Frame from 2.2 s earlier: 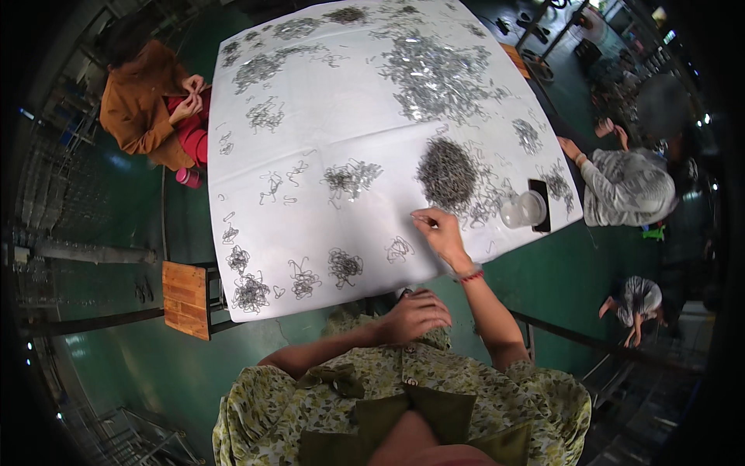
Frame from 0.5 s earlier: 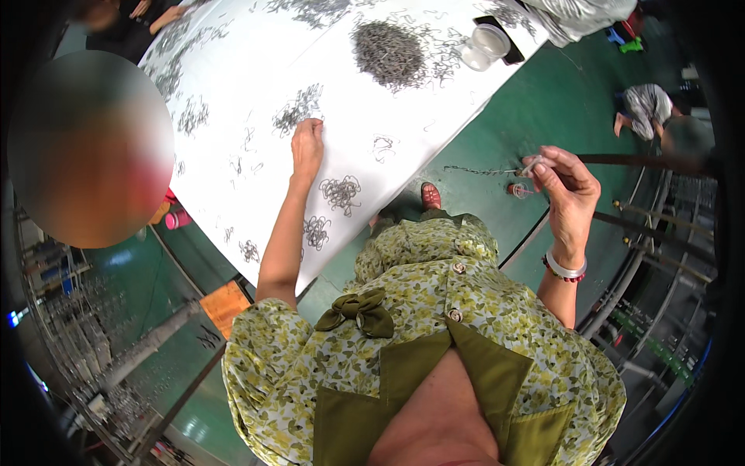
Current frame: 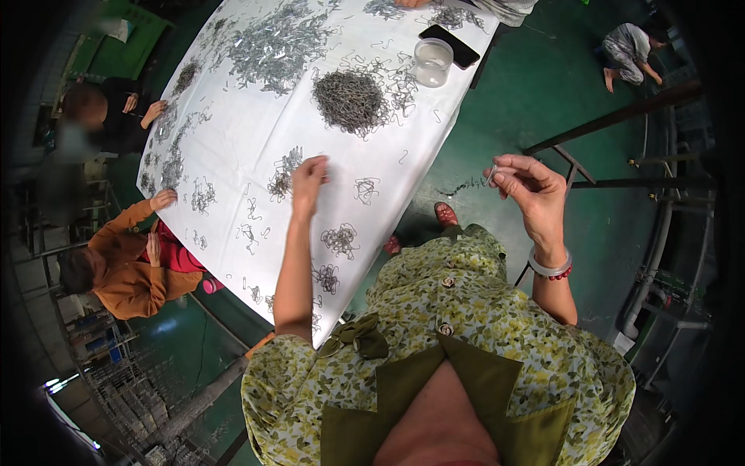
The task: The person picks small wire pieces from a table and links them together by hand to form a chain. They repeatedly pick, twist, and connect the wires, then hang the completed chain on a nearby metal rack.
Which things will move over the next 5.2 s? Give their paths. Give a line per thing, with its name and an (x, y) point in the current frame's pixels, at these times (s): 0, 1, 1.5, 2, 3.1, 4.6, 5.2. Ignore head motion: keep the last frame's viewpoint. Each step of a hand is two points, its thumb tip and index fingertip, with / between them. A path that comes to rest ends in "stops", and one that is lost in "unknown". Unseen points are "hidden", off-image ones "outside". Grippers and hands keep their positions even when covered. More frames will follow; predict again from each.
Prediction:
linked wire chain: (470, 184) hidden hidden hidden (471, 190) (432, 172) (428, 180)
left hand: (324, 164)/(326, 161) (461, 206)/(458, 200) (446, 236)/(445, 231) (433, 240)/(429, 234) (464, 191)/(458, 177) (320, 224)/(314, 216) (282, 249)/(280, 246)
right hand: (496, 177)/(495, 159) (469, 155)/(465, 139) (325, 147)/(319, 149) (335, 154)/(332, 156) (480, 180)/(481, 173) (456, 136)/(454, 133) (461, 148)/(459, 139)

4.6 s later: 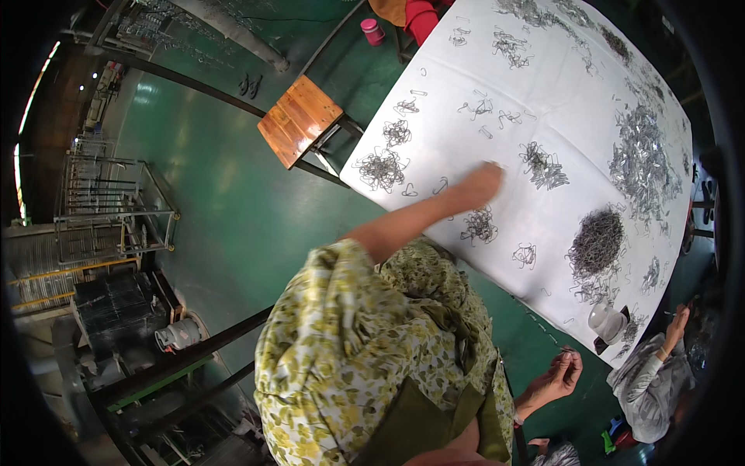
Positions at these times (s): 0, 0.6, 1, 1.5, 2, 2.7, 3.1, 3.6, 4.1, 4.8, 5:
linked wire chain: (541, 326) (536, 324) (535, 336) (539, 374) (539, 375) (559, 385) (525, 301) hidden hidden (511, 343) (534, 360)
left hand: (488, 187)/(496, 181) (461, 140)/(462, 136) (467, 120)/(470, 119) (490, 102)/(484, 99) (569, 353)/(572, 350) (564, 381)/(569, 378) (514, 365)/(520, 363) (505, 344)/(511, 343) (499, 337)/(506, 335) (520, 336)/(523, 337) (532, 343)/(537, 342)
right hand: (568, 355)/(569, 351) (559, 360)/(565, 357) (538, 354)/(543, 351) (538, 380)/(541, 375) (547, 394)/(552, 390) (563, 398)/(574, 396) (565, 230)/(565, 218) (553, 208)/(550, 195) (537, 225)/(537, 222) (558, 364)/(562, 356) (534, 383)/(543, 378)

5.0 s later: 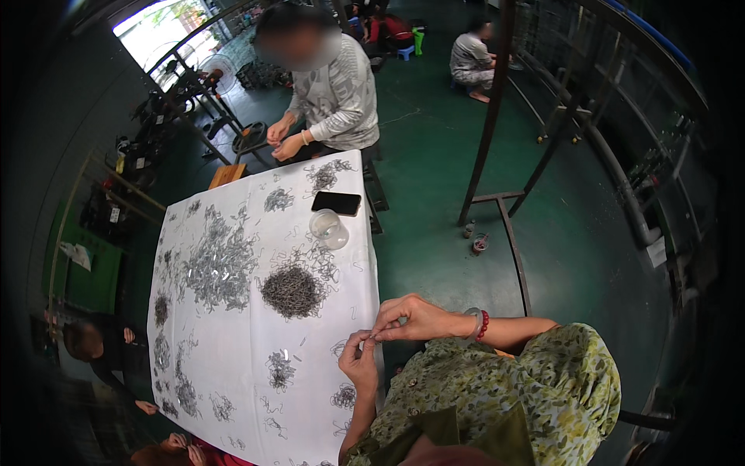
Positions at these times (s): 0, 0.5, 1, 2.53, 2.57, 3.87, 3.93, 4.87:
linked wire chain: (374, 338) (369, 322) (388, 336) (451, 232) (458, 228) (605, 172) (607, 173) (628, 168)
left hand: (371, 336)/(367, 334) (371, 324)/(367, 320) (344, 342)/(336, 334) (442, 224)/(439, 217) (445, 218)/(443, 212) (619, 133)/(618, 121) (620, 132)/(616, 110) (459, 145)/(466, 141)
right hand: (379, 338)/(372, 332) (375, 319)/(368, 313) (403, 289)/(395, 278) (452, 218)/(445, 209) (458, 213)/(451, 204) (622, 148)/(625, 139) (629, 140)/(633, 129) (689, 105)/(688, 95)

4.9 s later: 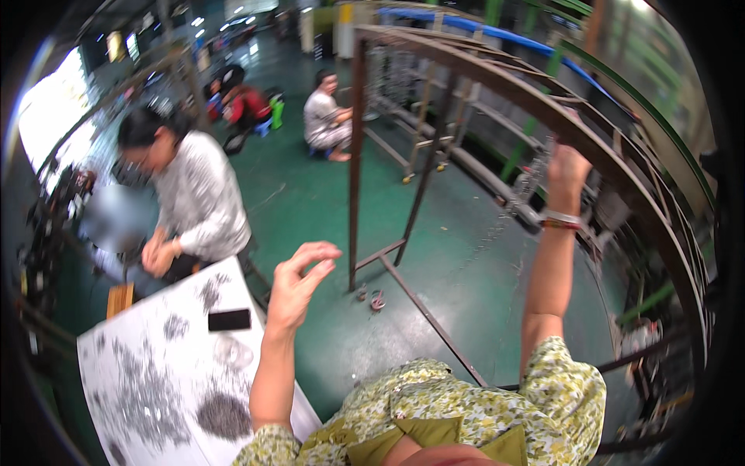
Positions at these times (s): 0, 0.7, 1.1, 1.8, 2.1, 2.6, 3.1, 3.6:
left hand: (330, 265)/(336, 258) (319, 284)/(323, 277) (344, 398)/(345, 397) outside outside outside outside (466, 417)/(463, 419)
right hand: (573, 122)/(570, 111) (564, 128)/(562, 121) (511, 206)/(511, 195) (264, 320)/(254, 320) (259, 350)/(255, 353) (264, 416)/(262, 421) (236, 440)/(218, 444) outside

